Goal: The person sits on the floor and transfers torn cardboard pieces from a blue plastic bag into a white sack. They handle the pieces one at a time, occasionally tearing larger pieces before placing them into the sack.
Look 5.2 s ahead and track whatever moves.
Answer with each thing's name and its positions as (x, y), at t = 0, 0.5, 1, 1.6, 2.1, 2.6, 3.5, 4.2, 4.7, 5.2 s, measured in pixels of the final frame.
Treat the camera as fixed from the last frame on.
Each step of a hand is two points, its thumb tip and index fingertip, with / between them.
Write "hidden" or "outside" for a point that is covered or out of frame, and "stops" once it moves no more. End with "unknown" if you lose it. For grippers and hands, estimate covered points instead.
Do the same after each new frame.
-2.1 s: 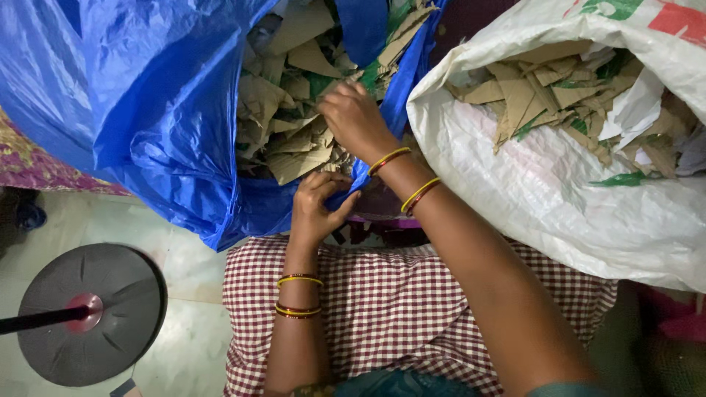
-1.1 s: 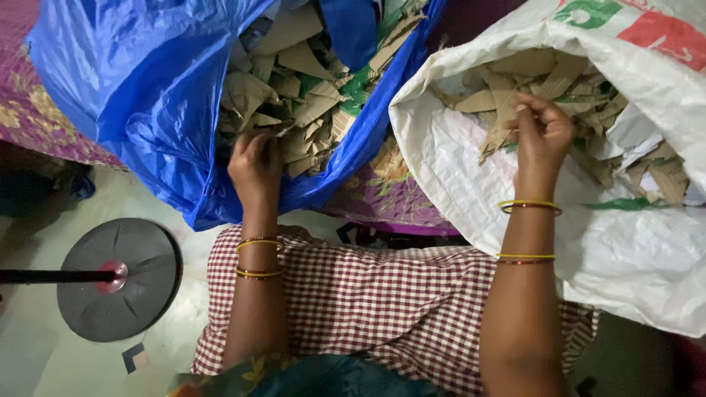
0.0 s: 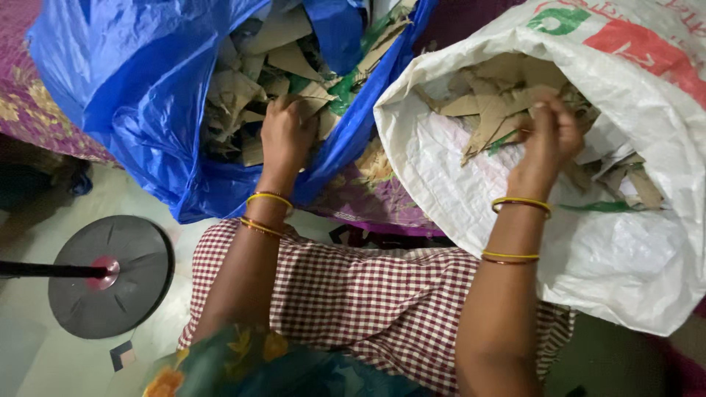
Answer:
oblong brown cardboard piece: (313, 99) (327, 106) (459, 110) (540, 80) (540, 80) (540, 80) hidden hidden hidden hidden
small brown cardboard piece: hidden hidden hidden hidden hidden hidden hidden hidden (280, 117) (270, 94)
left hand: (310, 114)/(305, 106) (312, 120)/(314, 116) (336, 167)/(331, 153) (292, 148)/(279, 133) (284, 141)/(277, 136) (263, 120)/(264, 119) (297, 151)/(295, 143) (308, 149)/(294, 126) (274, 127)/(268, 114) (258, 113)/(252, 110)
right hand: (543, 106)/(545, 99) (449, 117)/(445, 110) (484, 113)/(483, 116) (497, 103)/(492, 95) (489, 102)/(483, 96) (462, 111)/(456, 104) (538, 106)/(545, 92) (481, 107)/(474, 99) (479, 106)/(472, 98) (474, 106)/(468, 99)

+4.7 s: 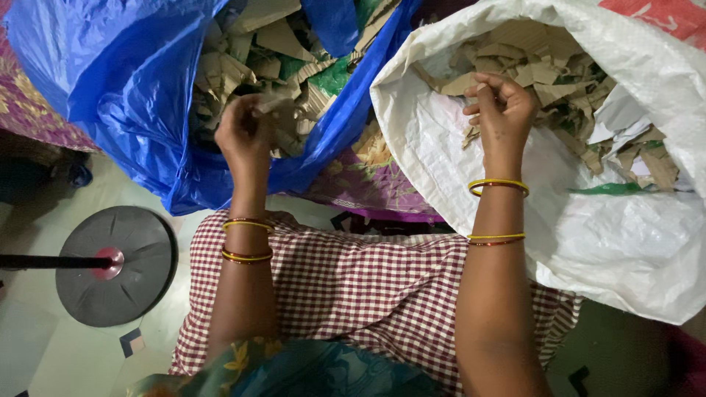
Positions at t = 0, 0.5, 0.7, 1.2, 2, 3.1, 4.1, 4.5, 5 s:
small brown cardboard piece: (272, 104) (260, 79) (272, 79) (367, 127) hidden hidden hidden hidden hidden
triangular cardboard piece: hidden hidden hidden (260, 137) (270, 133) (404, 139) hidden hidden hidden
pointed tan cardboard piece: hidden hidden hidden hidden hidden (280, 113) (309, 108) (397, 149) (503, 39)
left hand: (266, 114)/(259, 100) (249, 100)/(242, 96) (260, 98)/(252, 92) (342, 134)/(338, 129) (275, 140)/(268, 128) (343, 151)/(338, 140) (304, 136)/(304, 129) (356, 167)/(358, 155) (315, 152)/(312, 139)
right hand: (483, 86)/(476, 78) (477, 86)/(471, 78) (470, 88)/(464, 80) (404, 132)/(402, 104) (508, 84)/(504, 75) (424, 145)/(421, 142) (418, 116)/(412, 109) (416, 143)/(416, 146) (513, 84)/(509, 74)

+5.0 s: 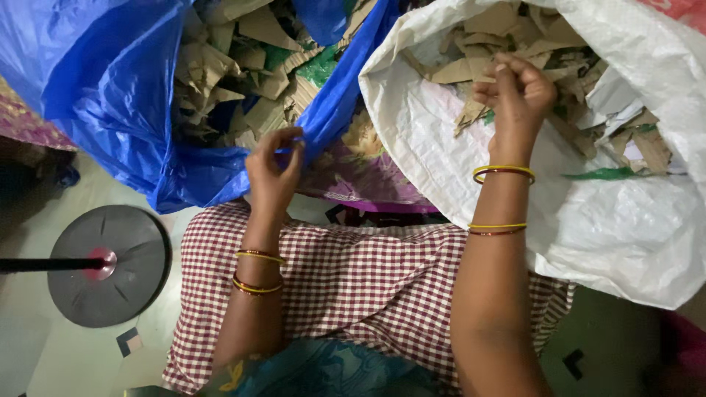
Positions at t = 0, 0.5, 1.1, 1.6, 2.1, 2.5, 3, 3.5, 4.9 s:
left hand: (302, 146)/(298, 131) (314, 165)/(310, 148) (355, 199)/(362, 193) (343, 162)/(333, 146) (221, 93)/(169, 51) (208, 77)/(172, 52) (295, 94)/(295, 97) (304, 120)/(317, 95) (298, 71)/(302, 59)
right hand: (504, 67)/(500, 57) (473, 77)/(466, 71) (458, 85)/(451, 78) (452, 86)/(446, 80) (448, 83)/(444, 79) (448, 84)/(442, 79) (444, 87)/(438, 80) (436, 92)/(430, 87) (409, 95)/(404, 88)

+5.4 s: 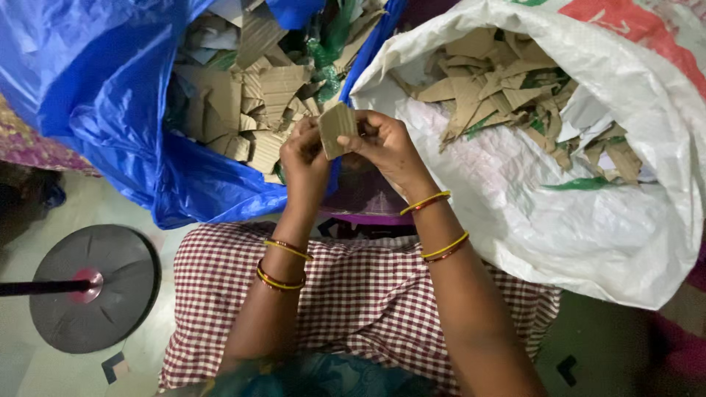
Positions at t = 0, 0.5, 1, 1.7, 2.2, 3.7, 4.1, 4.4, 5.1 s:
squarish brown cardboard piece: (336, 130) (400, 129) hidden hidden hidden hidden hidden hidden hidden
ribbed cardboard piece: (281, 88) (281, 88) (281, 88) (273, 81) (362, 140) hidden hidden hidden hidden
left hand: (336, 139)/(334, 126) (317, 157)/(315, 140) (293, 157)/(290, 140) (263, 110)/(254, 104) (344, 170)/(340, 163) (256, 154)/(251, 151) (257, 157)/(248, 152) (266, 166)/(243, 151) (196, 152)/(200, 145)
right hand: (343, 138)/(339, 117) (412, 126)/(413, 112) (477, 85)/(480, 70) (457, 88)/(453, 79) (381, 132)/(381, 140) (456, 88)/(451, 80) (450, 89)/(444, 82) (449, 90)/(442, 82) (413, 101)/(405, 95)

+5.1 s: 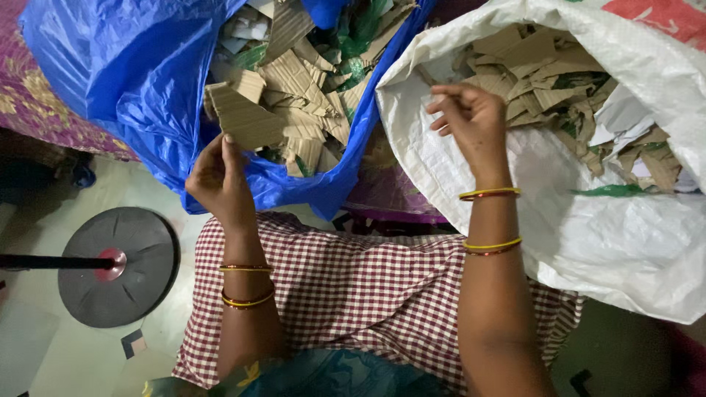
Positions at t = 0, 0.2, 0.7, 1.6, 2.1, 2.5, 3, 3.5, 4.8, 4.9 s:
large corrugated cardboard piece: (245, 117) (254, 117) (377, 141) (530, 52) (530, 52) (530, 52) (530, 52) (530, 52) hidden hidden
pointed corrugated cardboard piece: hidden hidden hidden hidden hidden hidden (290, 130) (279, 126) (312, 148) (334, 158)
left hand: (225, 139)/(229, 132) (236, 139)/(241, 132) (342, 159)/(346, 152) (289, 149)/(283, 135) (316, 167)/(297, 146) (307, 162)/(301, 155) (287, 154)/(273, 137) (277, 155)/(261, 138) (291, 178)/(266, 146) (308, 184)/(288, 151)
right hand: (442, 98)/(434, 91) (406, 112)/(398, 107) (396, 149)/(391, 147) (537, 85)/(539, 70) (521, 83)/(519, 72) (509, 86)/(505, 75) (494, 86)/(490, 77) (564, 86)/(638, 103) (467, 134)/(488, 123) (461, 132)/(469, 123)

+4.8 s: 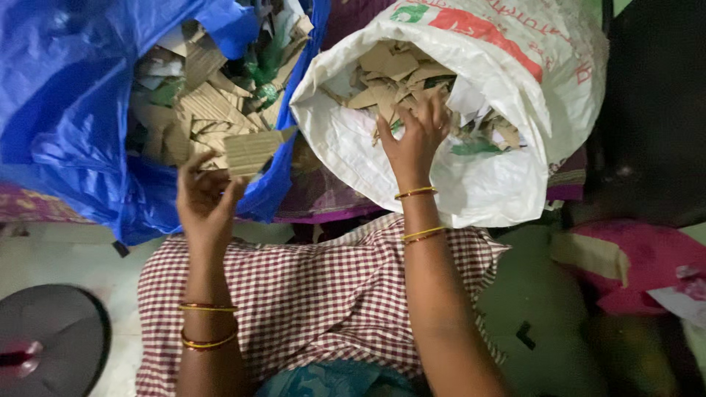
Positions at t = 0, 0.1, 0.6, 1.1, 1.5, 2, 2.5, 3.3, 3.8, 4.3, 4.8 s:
pointed corrugated cardboard piece: (255, 151) (276, 157) (321, 175) hidden hidden hidden hidden hidden hidden hidden hidden
cardboard piece with green tape: (253, 153) (253, 153) (253, 153) (253, 153) (253, 153) (247, 158) (241, 151) (316, 166) hidden hidden hidden
left hand: (240, 180)/(211, 155) (257, 183)/(233, 156) (305, 193)/(293, 169) (269, 180)/(254, 161) (221, 157)/(213, 151) (253, 175)/(235, 154) (235, 169)/(231, 156) (302, 183)/(295, 164) (243, 171)/(233, 156) (248, 176)/(246, 161) (255, 177)/(249, 165)
right hand: (383, 124)/(396, 113) (378, 123)/(382, 116) (331, 171)/(333, 145) (421, 90)/(460, 77) (390, 104)/(393, 94) (366, 117)/(365, 110) (374, 114)/(373, 108) (324, 168)/(326, 175) (409, 95)/(408, 90) (377, 109)/(374, 106) (373, 114)/(368, 109)

